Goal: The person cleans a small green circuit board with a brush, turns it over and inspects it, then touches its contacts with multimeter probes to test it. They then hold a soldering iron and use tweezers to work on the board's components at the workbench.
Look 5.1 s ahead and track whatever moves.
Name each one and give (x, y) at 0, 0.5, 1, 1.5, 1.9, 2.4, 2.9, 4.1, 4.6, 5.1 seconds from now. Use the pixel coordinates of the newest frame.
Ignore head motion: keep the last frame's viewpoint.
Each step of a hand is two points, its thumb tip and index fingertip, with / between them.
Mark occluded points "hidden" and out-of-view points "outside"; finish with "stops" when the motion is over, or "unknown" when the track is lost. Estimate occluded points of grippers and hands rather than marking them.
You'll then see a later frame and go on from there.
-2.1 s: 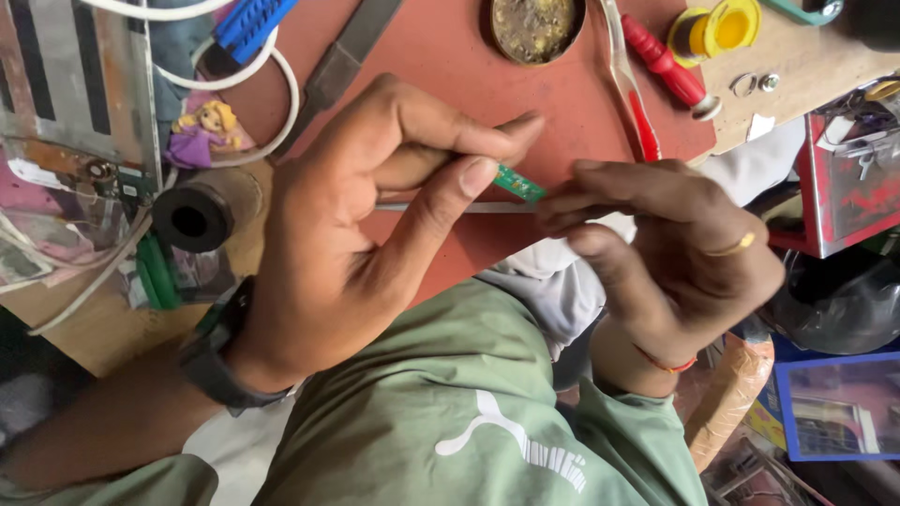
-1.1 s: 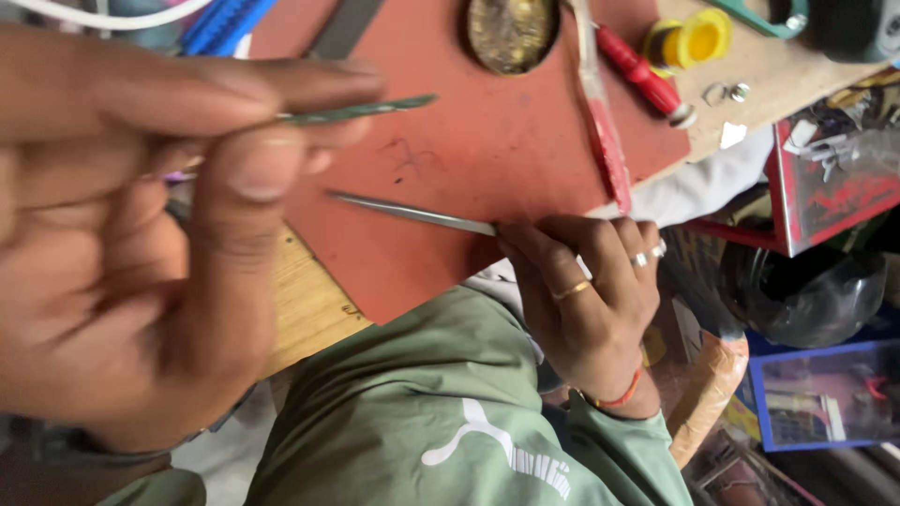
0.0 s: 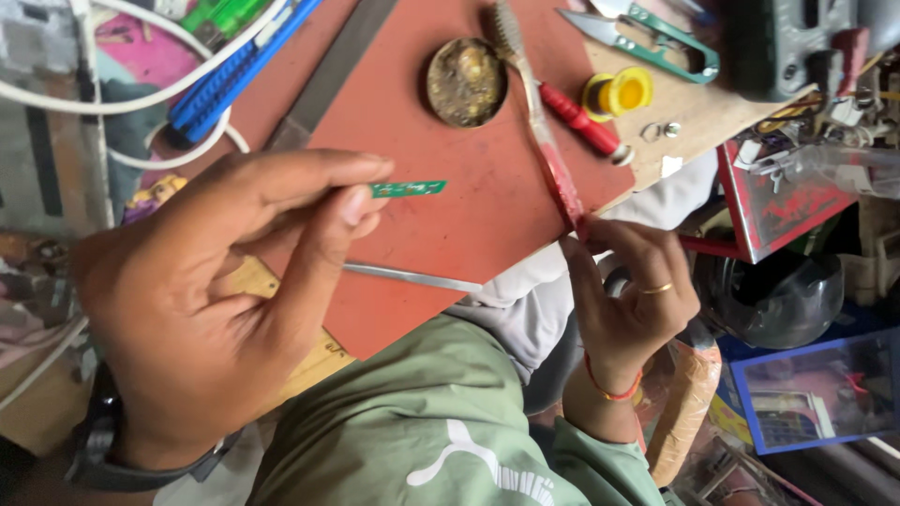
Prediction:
small green circuit board: (406, 188) (314, 145) (125, 119) (91, 181) (153, 205) (137, 260) (350, 219) (431, 167) (408, 201) (410, 184)
red-handled toothbrush: (539, 124) (565, 147) (481, 29) (496, 19) stops
round tin of flux: (465, 82) (465, 82) (465, 82) outside outside outside outside stops
left hand: (348, 179)/(351, 150) (238, 161)/(220, 131) (30, 209)/outside (97, 196)/outside (87, 195)/outside (58, 257)/(9, 241) (261, 230)/(255, 204) (374, 232)/(383, 140) (344, 218)/(366, 174) (349, 204)/(366, 172)
right hand: (572, 236)/(604, 222) (607, 248)/(629, 243) (479, 160)/(496, 82) (488, 37)/outside (323, 99)/(250, 48) (300, 92)/(286, 36) (418, 197)/(405, 156) (464, 179)/(465, 156) (464, 195)/(446, 178) (464, 185)/(465, 162)

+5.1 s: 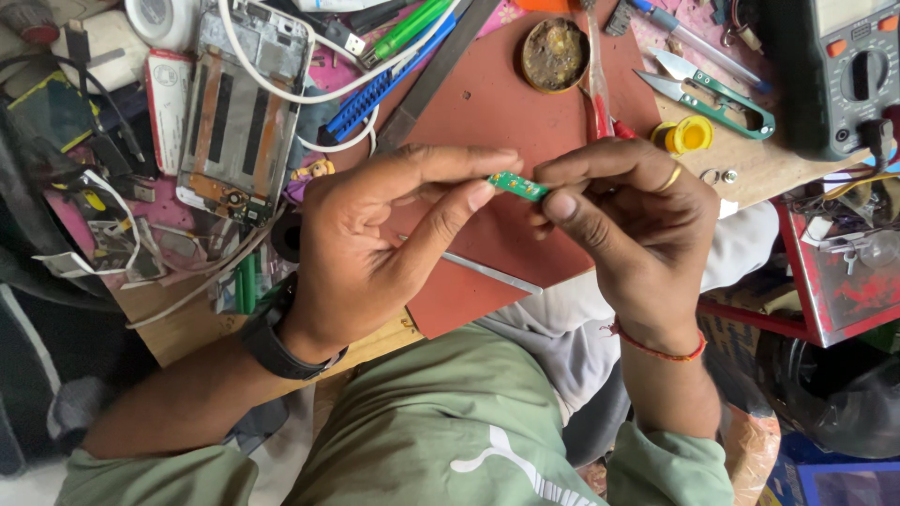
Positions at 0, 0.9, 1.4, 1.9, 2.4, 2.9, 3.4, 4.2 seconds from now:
small green circuit board: (517, 186) (531, 184) (531, 234) (539, 232) (530, 246) (520, 261) (509, 279) hidden
left hand: (474, 191)/(492, 168) (482, 194)/(497, 162) (507, 237)/(523, 222) (457, 294)/(463, 269) (462, 357)/(464, 335) (463, 348)/(477, 321) (457, 363)/(466, 303) (454, 360)/(445, 333)
right hand: (557, 195)/(560, 179) (584, 179)/(589, 163) (547, 251)/(562, 227) (545, 251)/(544, 242) (502, 295)/(496, 292) (576, 302)/(588, 295) (565, 281)/(544, 283) unknown

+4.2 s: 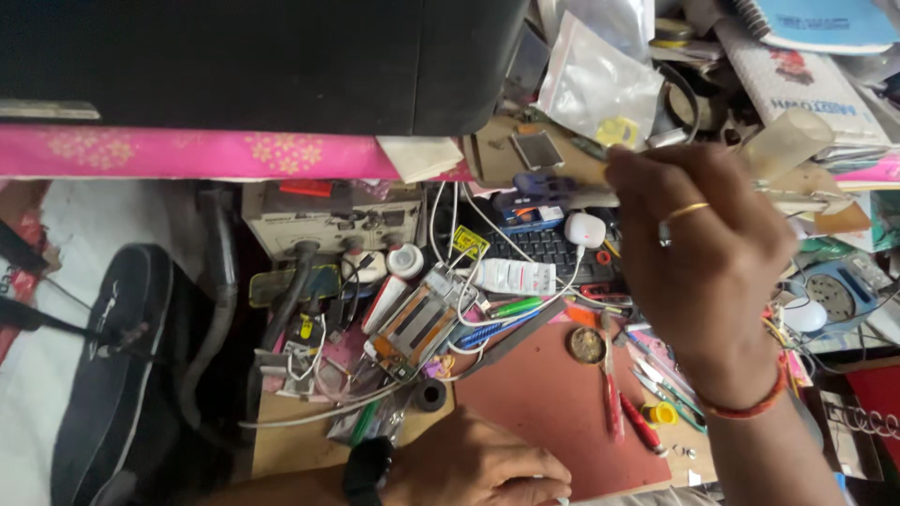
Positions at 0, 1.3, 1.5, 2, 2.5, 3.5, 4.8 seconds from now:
short white flex strip: (318, 349) (318, 349) (318, 349) (318, 349) (318, 349) (318, 349) (341, 282)
dark phone part with yellow trim: (292, 285) (292, 285) (292, 285) (292, 285) (292, 285) (292, 285) (325, 290)
left hand: (559, 500)/(549, 486) (347, 292)/(353, 271) (370, 302)/(369, 295) (349, 269)/(359, 267) (363, 264)/(352, 261) (289, 277)/(245, 256) (308, 328)/(312, 312)
right hand: (631, 167)/(623, 155) (626, 424)/(631, 415) (609, 431)/(607, 418) (598, 436)/(592, 422) (595, 451)/(581, 431) (563, 476)/(547, 446) (555, 493)/(542, 468)

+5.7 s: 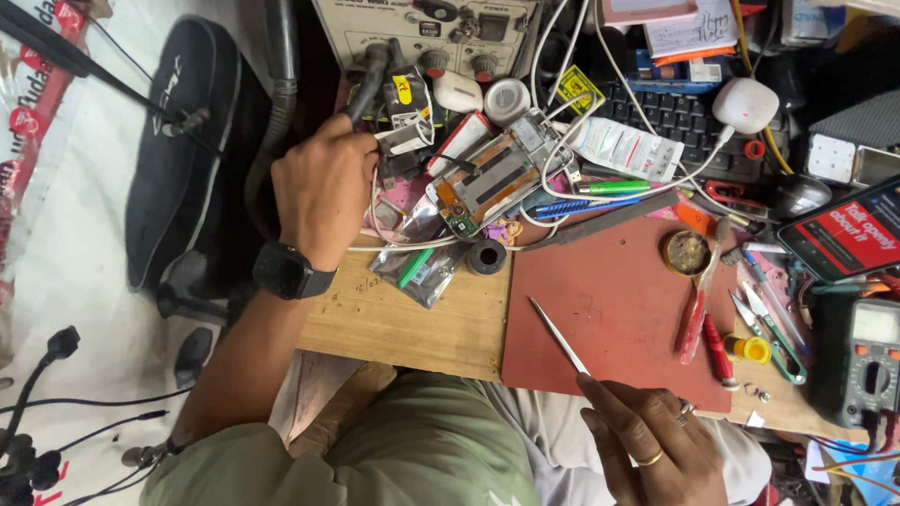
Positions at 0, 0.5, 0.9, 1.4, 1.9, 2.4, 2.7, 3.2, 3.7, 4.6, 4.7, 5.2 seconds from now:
small blue circuit board: hidden hidden hidden hidden hidden (630, 382) (623, 372) (622, 365) (620, 365) (627, 362) stops
left hand: (377, 153)/(370, 156) (382, 158)/(370, 159) (382, 156)/(371, 158) (355, 178)/(344, 171) (543, 315)/(553, 300) (625, 381)/(660, 362) (612, 371)/(647, 348) (618, 367)/(647, 338) (605, 364)/(639, 337) (614, 362)/(642, 334) stops
right hand: (590, 411)/(591, 380) (584, 415)/(583, 383) (581, 416)/(579, 380) (581, 419)/(579, 383) (596, 390)/(623, 361) (626, 387)/(631, 378) (620, 385)/(628, 375) (618, 384)/(627, 380) (620, 382)/(630, 382) (621, 376)/(661, 368) (622, 376)/(657, 371) (629, 378)/(658, 370)

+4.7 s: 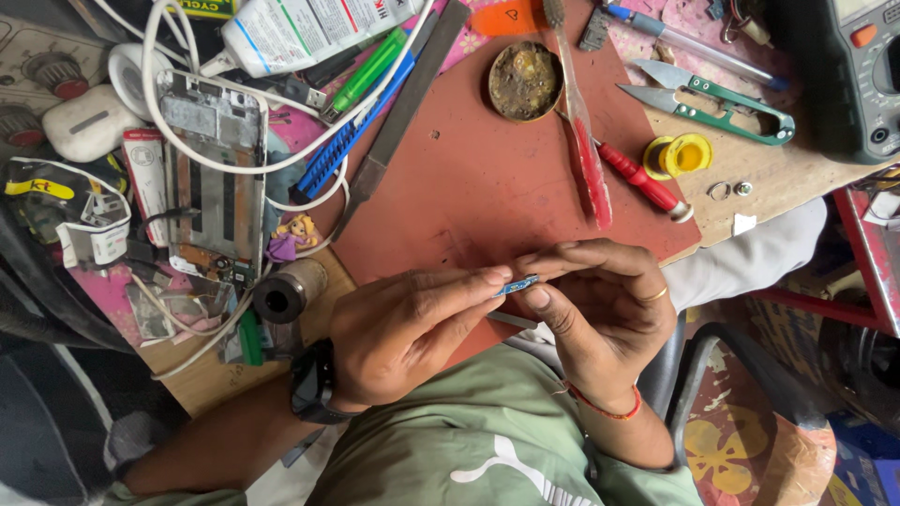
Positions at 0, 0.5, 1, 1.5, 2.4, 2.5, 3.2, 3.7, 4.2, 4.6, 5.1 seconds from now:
small blue circuit board: (517, 285) (518, 288) (509, 288) (517, 285) (512, 284) (503, 282) (476, 297) (471, 313) (445, 284) (438, 280) (456, 274)
long white charging cable: (242, 170) (242, 170) (242, 170) (242, 170) (242, 170) (242, 170) (242, 170) (292, 143) (248, 194) (264, 220) (290, 230)
left hand: (491, 298)/(486, 273) (491, 298)/(493, 277) (490, 297)/(490, 267) (493, 297)/(494, 270) (496, 300)/(490, 280) (489, 293)/(480, 288) (480, 315)/(487, 283) (463, 310)/(473, 276) (426, 284)/(435, 236) (428, 286)/(424, 250) (427, 291)/(426, 267)
right hand: (535, 289)/(570, 258) (539, 292)/(567, 260) (548, 286)/(546, 272) (552, 283)/(554, 266) (539, 284)/(554, 265) (526, 286)/(551, 264) (499, 92)/(516, 72) outside outside (472, 286)/(476, 266) (472, 275)/(464, 250)

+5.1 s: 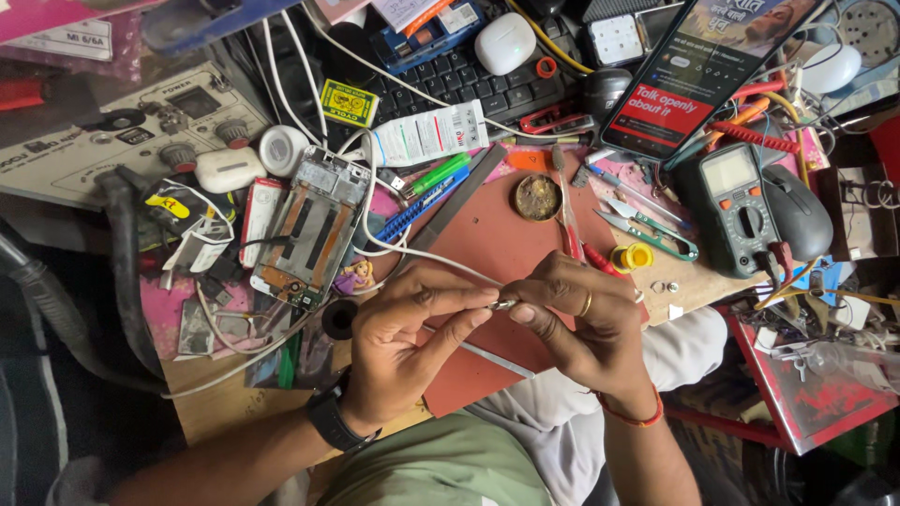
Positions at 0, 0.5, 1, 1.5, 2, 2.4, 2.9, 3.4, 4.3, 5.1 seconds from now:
small blue circuit board: (502, 304) (503, 302) (508, 300) (498, 321) (496, 320) (495, 319) (495, 319) (510, 324) (524, 328) (519, 343)
long white charging cable: (408, 252) (418, 262) (398, 264) (449, 241) (458, 225) (458, 225) (453, 225) (450, 255) (461, 256) (454, 213)
left hand: (478, 316)/(486, 294) (477, 311)/(491, 294) (481, 312)/(488, 272) (473, 305)/(491, 276) (478, 312)/(493, 283) (478, 314)/(494, 287) (480, 314)/(493, 281) (502, 341)/(512, 317) (507, 293)/(524, 314) (420, 221)/(438, 197)
right hand: (512, 307)/(509, 288) (511, 308)/(509, 290) (521, 308)/(516, 294) (516, 346)/(527, 329) (524, 338)/(524, 346) (522, 335)/(522, 344) (512, 343)/(523, 337) (522, 323)/(505, 293) (559, 341)/(549, 317) (562, 354)/(533, 328)

